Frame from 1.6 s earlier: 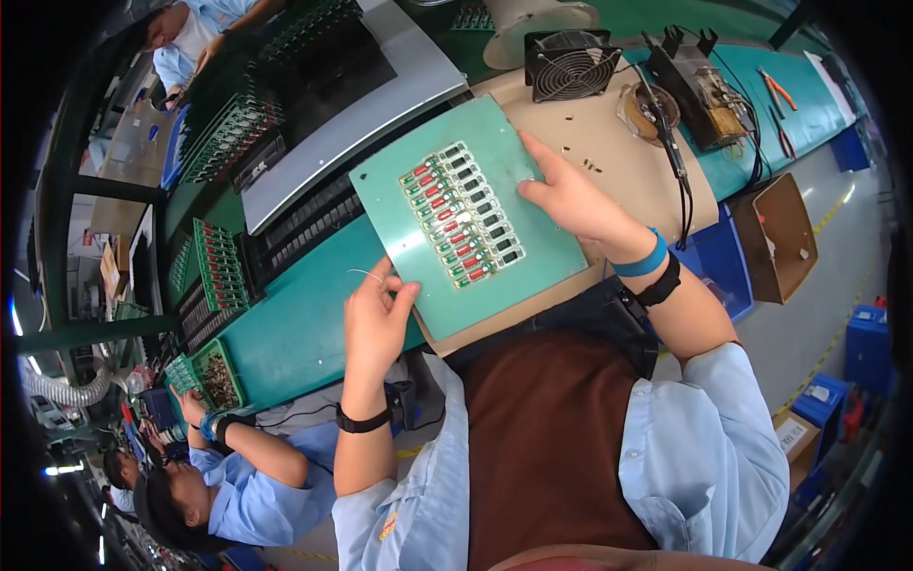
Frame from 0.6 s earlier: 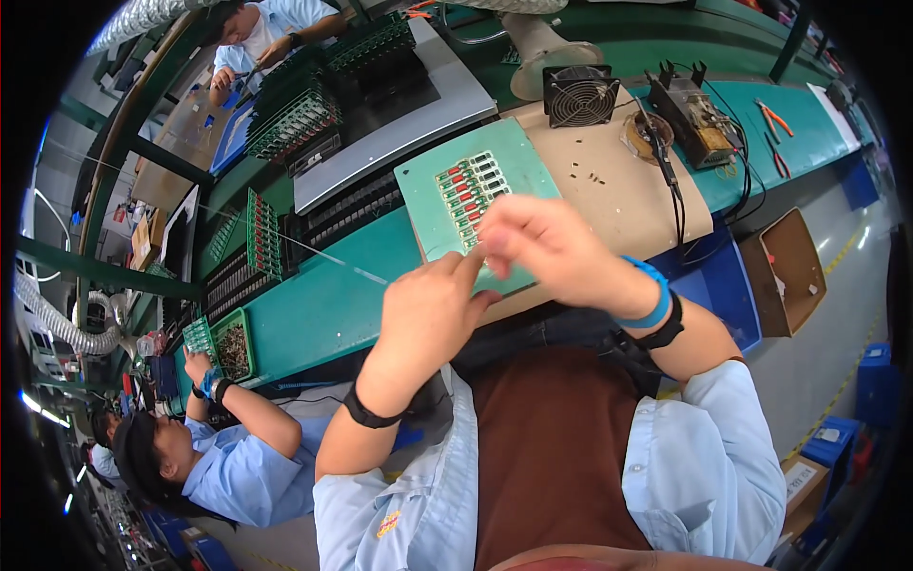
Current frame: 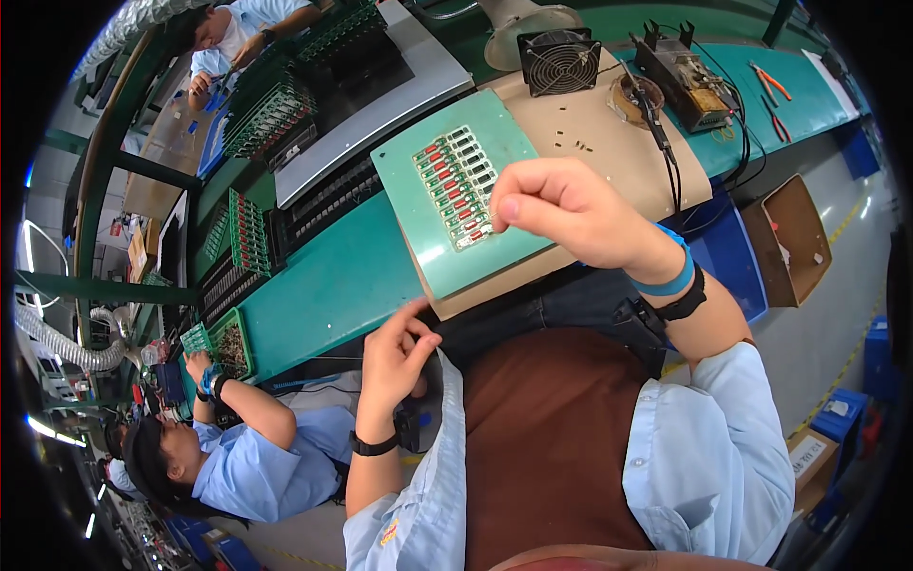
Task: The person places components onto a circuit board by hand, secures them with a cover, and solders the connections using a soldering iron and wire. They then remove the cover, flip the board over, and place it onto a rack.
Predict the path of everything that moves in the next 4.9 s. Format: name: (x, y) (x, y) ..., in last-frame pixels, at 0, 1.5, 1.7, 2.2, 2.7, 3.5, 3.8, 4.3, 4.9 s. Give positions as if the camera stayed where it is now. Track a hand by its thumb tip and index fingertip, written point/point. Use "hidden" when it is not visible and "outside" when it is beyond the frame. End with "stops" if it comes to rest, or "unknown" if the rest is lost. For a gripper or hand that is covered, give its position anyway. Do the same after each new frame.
thin silver solder wire: hidden (291, 244) (306, 233) (299, 214) (301, 167) (333, 140) (339, 140) stops
black-handled soldering iron: (652, 121) (652, 121) (652, 121) (684, 132) (595, 129) (476, 163) stops
left hand: (439, 336)/(436, 314) (311, 234)/(306, 231) (322, 222)/(321, 217) (306, 210)/(305, 202) (312, 162)/(311, 154) (343, 141)/(344, 128) (345, 141)/(347, 129) stops
right hand: (500, 207)/(502, 225) (571, 180)/(561, 189) (675, 142)/(643, 128) (715, 163)/(697, 128) (610, 165)/(619, 126) (482, 208)/(488, 166) stops

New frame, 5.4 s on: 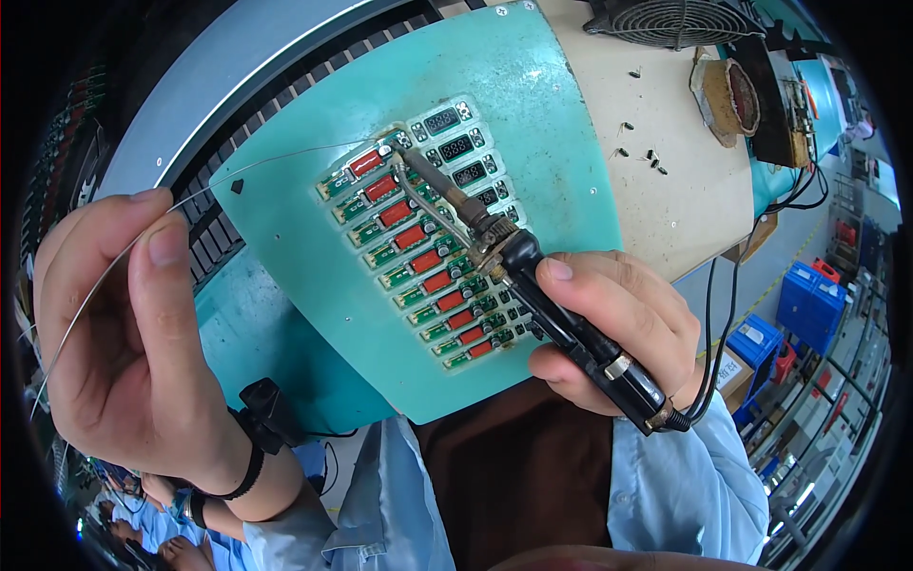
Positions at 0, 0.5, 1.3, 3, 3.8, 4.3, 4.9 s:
thin silver solder wire: (140, 236) (139, 270) (168, 260) (200, 284) (203, 307) (216, 303) (231, 299)
black-handled soldering iron: (536, 285) (561, 307) (544, 311) (551, 331) (563, 347) stops
left hand: (148, 232)/(144, 196) (140, 273)/(130, 234) (175, 257)/(170, 221) (200, 280)/(191, 251) (200, 311)/(193, 279) unknown
right hand: (524, 375)/(548, 263) (542, 397)/(570, 289) (535, 383)/(557, 290) (545, 402)/(568, 315) (553, 401)/(574, 341) stops

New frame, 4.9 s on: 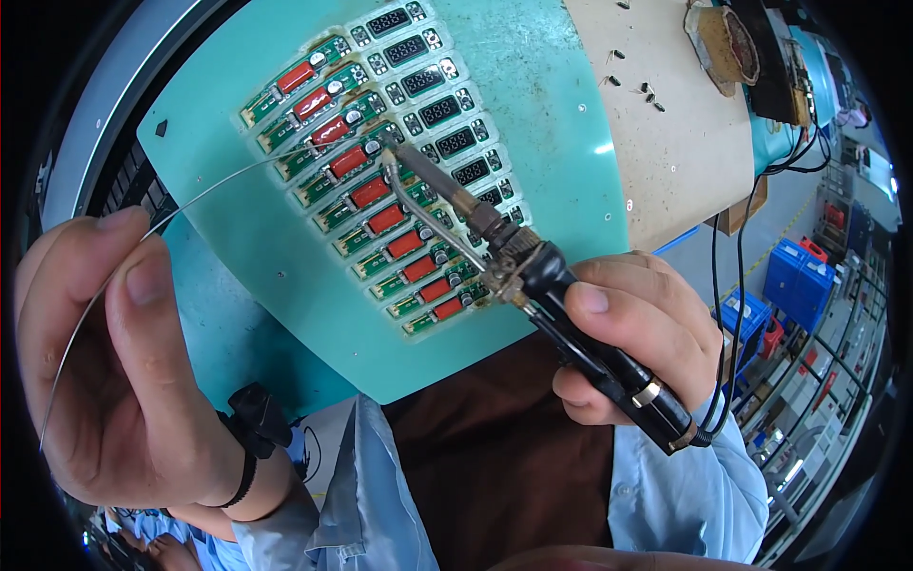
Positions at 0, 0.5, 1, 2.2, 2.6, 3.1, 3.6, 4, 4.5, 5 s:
thin silver solder wire: (131, 250) (154, 283) (168, 282) (199, 316) (199, 304) (214, 338) (241, 323) (248, 319) (258, 336) (268, 345)
black-handled soldering iron: (549, 295) (561, 322) (551, 320) (558, 340) (555, 340) (578, 353) (571, 348) (568, 344) (586, 353) (576, 358)
left hand: (129, 261)/(124, 227) (154, 290)/(148, 254) (165, 283)/(157, 246) (196, 311)/(187, 279) (198, 298)/(189, 266) (207, 332)/(196, 303) (244, 313)/(236, 287) (262, 295)/(258, 268) (257, 322)/(254, 298) (277, 323)/(277, 301)
right hand: (543, 381)/(567, 292) (558, 427)/(592, 315) (546, 392)/(566, 320) (555, 431)/(582, 336) (551, 435)/(579, 339) (570, 441)/(609, 350) (567, 420)/(592, 343) (566, 415)/(593, 342) (579, 412)/(604, 361) (575, 422)/(599, 355)

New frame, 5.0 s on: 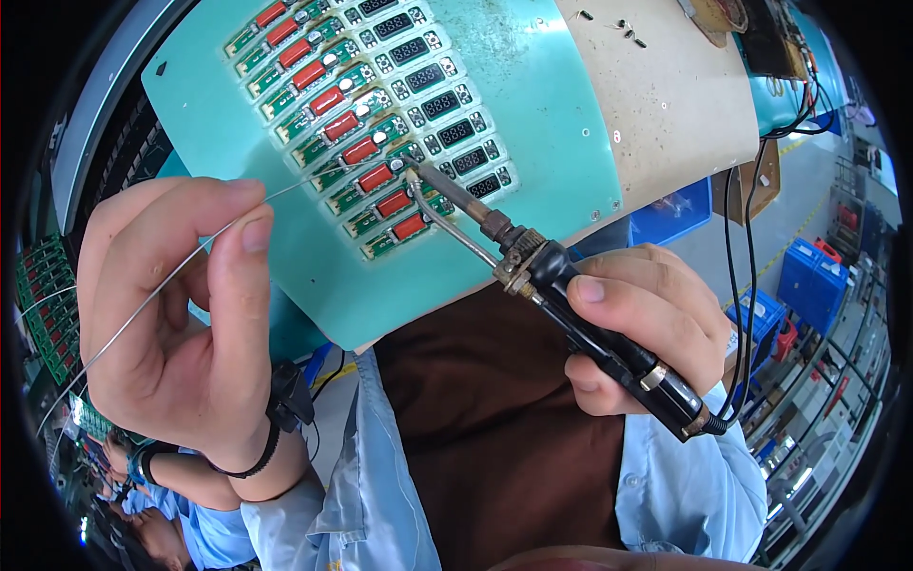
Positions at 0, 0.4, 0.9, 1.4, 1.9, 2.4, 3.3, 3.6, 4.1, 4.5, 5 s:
thin silver solder wire: (213, 237) (218, 230) (187, 251) (208, 232) (220, 221) (203, 237) (171, 247) (162, 134) (444, 264) (153, 345) (181, 308)
black-handled soldering iron: (556, 285) (555, 285) (558, 297) (564, 297) (548, 287) (562, 297) (774, 102) (748, 147) (641, 178) (636, 280) (576, 292)
left hand: (226, 219)/(225, 190) (231, 213)/(230, 184) (198, 234)/(194, 206) (218, 221)/(212, 192) (233, 205)/(229, 177) (216, 222)/(211, 195) (280, 225)/(276, 216) (469, 252)/(479, 251) (504, 302)/(524, 306) (177, 315)/(153, 303) (185, 287)/(171, 270)
right hand: (560, 372)/(583, 278) (560, 369)/(581, 278) (553, 386)/(587, 291) (566, 378)/(592, 290) (551, 369)/(574, 279) (555, 382)/(584, 290) (765, 111)/(771, 83) (712, 152)/(732, 110) (591, 240)/(632, 223) (608, 370)/(641, 279) (567, 372)/(590, 301)

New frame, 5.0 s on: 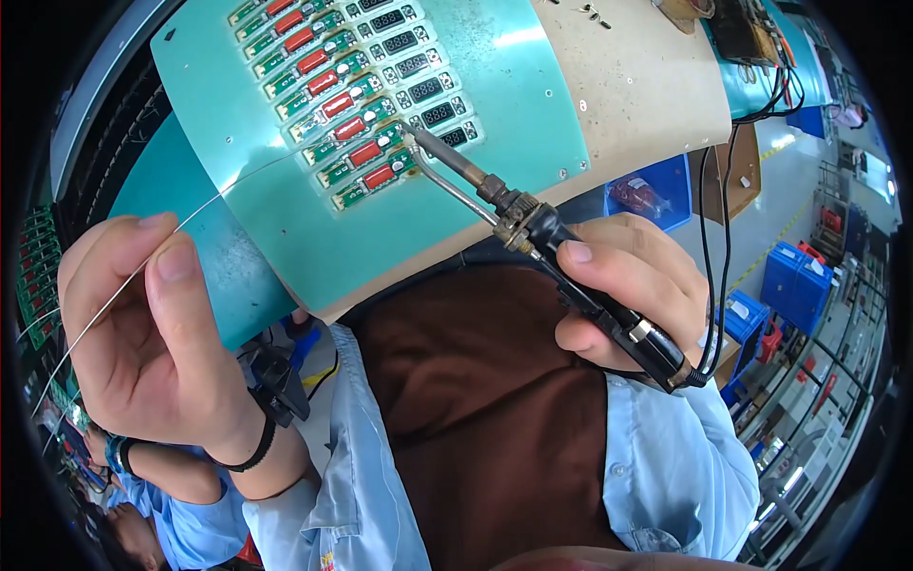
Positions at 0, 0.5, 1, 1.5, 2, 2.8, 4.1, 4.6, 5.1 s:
thin silver solder wire: (154, 253) (166, 241) (171, 237) (173, 234) (189, 222) (198, 244) (201, 243) (129, 261) hidden
black-handled soldering iron: (549, 246) (535, 244) (530, 247) (527, 250) (525, 250) (544, 277) (565, 291) (689, 192) (741, 103)
left hand: (161, 234)/(150, 212) (173, 226)/(162, 205) (180, 217)/(170, 196) (186, 219)/(172, 197) (203, 203)/(182, 180) (208, 230)/(193, 209) (214, 226)/(199, 203) (134, 266)/(121, 251) (72, 333)/(83, 301)
right hand: (546, 335)/(564, 251) (535, 349)/(551, 242) (524, 355)/(545, 246) (518, 358)/(544, 245) (519, 359)/(542, 248) (534, 351)/(555, 283) (544, 369)/(567, 291) (650, 293)/(684, 189) (725, 88)/(744, 73)

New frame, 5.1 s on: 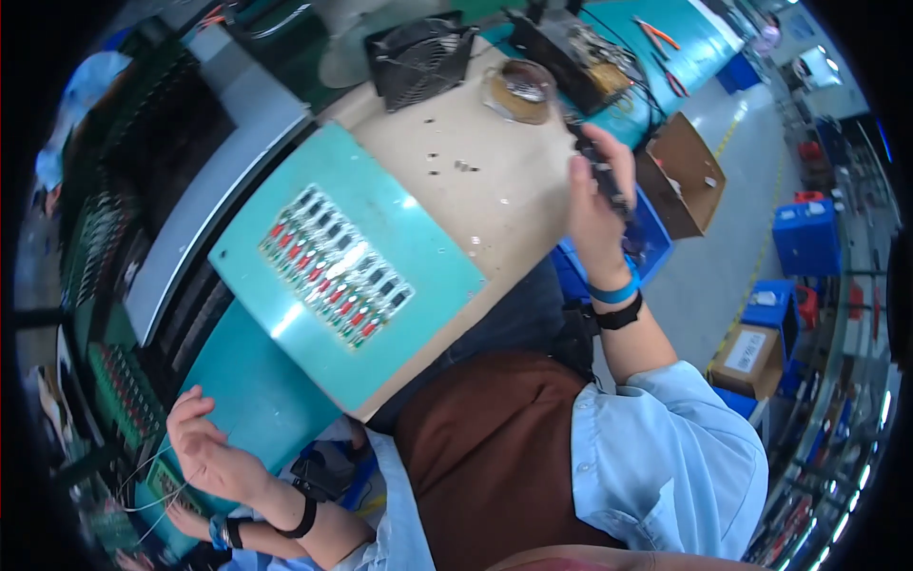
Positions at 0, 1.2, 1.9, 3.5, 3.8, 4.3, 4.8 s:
green circuit board jig with orange hinged cover: (342, 267) (331, 278) (365, 307) (328, 263) (328, 262) (330, 272) (324, 283)
thin silver solder wire: (154, 460) (220, 388) (326, 497) (296, 292) (263, 305) (199, 330) (108, 299)
black-handled soldering iron: (593, 160) (556, 107) stops
left hand: (193, 419)/(200, 404) (311, 352)/(265, 336) (343, 405)/(353, 383) (358, 358)/(333, 356) (348, 356)/(321, 360) (297, 369)/(274, 351) (202, 322)/(186, 310)
right hand: (586, 152)/(596, 127) (435, 274)/(415, 193) (516, 278)/(423, 231) (432, 283)/(427, 265) (435, 273)/(425, 253) (449, 246)/(432, 209) (366, 294)/(315, 263)

